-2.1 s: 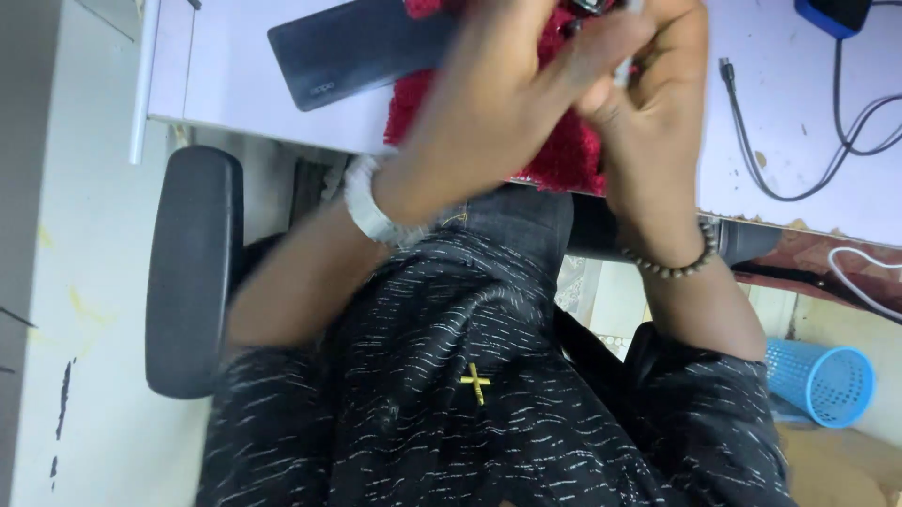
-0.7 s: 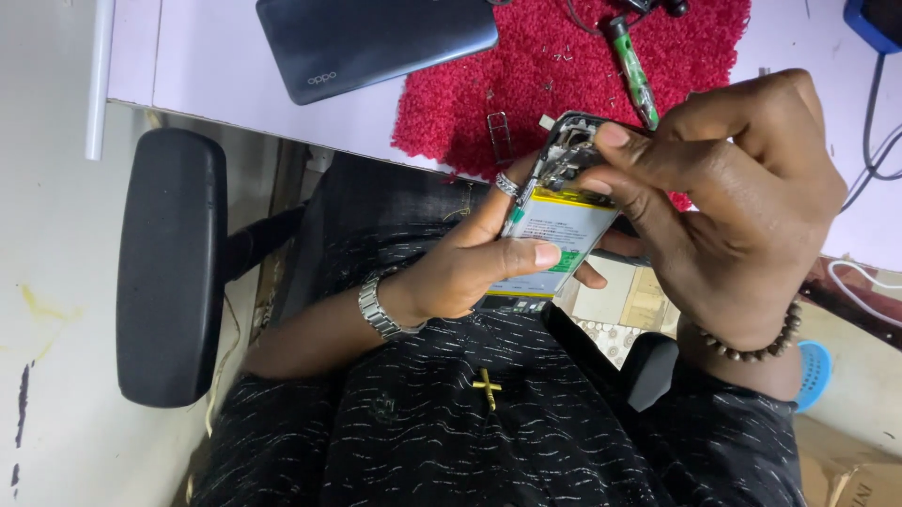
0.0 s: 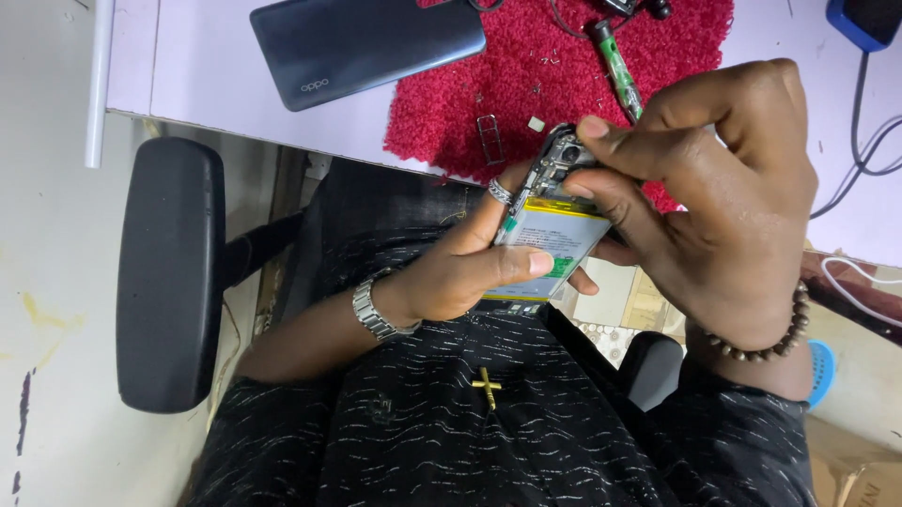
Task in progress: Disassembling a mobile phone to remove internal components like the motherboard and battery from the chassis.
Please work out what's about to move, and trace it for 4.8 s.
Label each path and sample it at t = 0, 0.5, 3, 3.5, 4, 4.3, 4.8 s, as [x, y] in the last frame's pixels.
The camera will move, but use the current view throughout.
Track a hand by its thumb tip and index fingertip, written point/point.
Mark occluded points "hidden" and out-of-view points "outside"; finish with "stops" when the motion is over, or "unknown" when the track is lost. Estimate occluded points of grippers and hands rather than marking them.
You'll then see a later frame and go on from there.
opened phone with exposed motherboard and battery: [555, 218] [563, 214] [558, 259] [587, 223] [592, 186] [603, 172] [610, 173]
left hand: [546, 262]/[569, 170] [547, 253]/[575, 178] [498, 195]/[637, 81] [540, 139]/[670, 42] [543, 103]/outside [573, 108]/outside [579, 120]/[678, 32]
right hand: [565, 167]/[597, 134] [564, 173]/[587, 115] unknown

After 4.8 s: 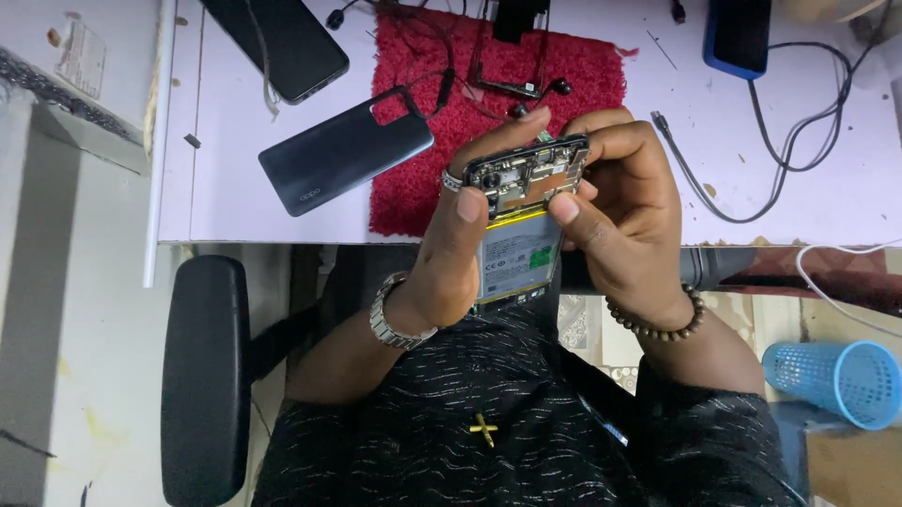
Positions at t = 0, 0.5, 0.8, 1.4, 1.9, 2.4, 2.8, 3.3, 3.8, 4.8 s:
opened phone with exposed motherboard and battery: [520, 225] [520, 219] [506, 216] [484, 195] [454, 158] [531, 109] [494, 161] [475, 178] [474, 187] [467, 191]
left hand: [472, 196]/[538, 125] [473, 196]/[533, 142] [449, 181]/[511, 133] [429, 159]/[488, 106] [428, 154]/[425, 65] [543, 156]/[493, 54] [458, 146]/[470, 137] [457, 196]/[449, 191] [459, 216]/[444, 217] [465, 220]/[445, 220]
right hand: [562, 193]/[579, 160] [557, 190]/[565, 160] [558, 182]/[554, 154] [512, 208]/[509, 166] [461, 241]/[478, 145] [532, 181]/[569, 98] [523, 221]/[527, 148] [512, 237]/[509, 178] [522, 233]/[509, 190] [503, 239]/[490, 200]

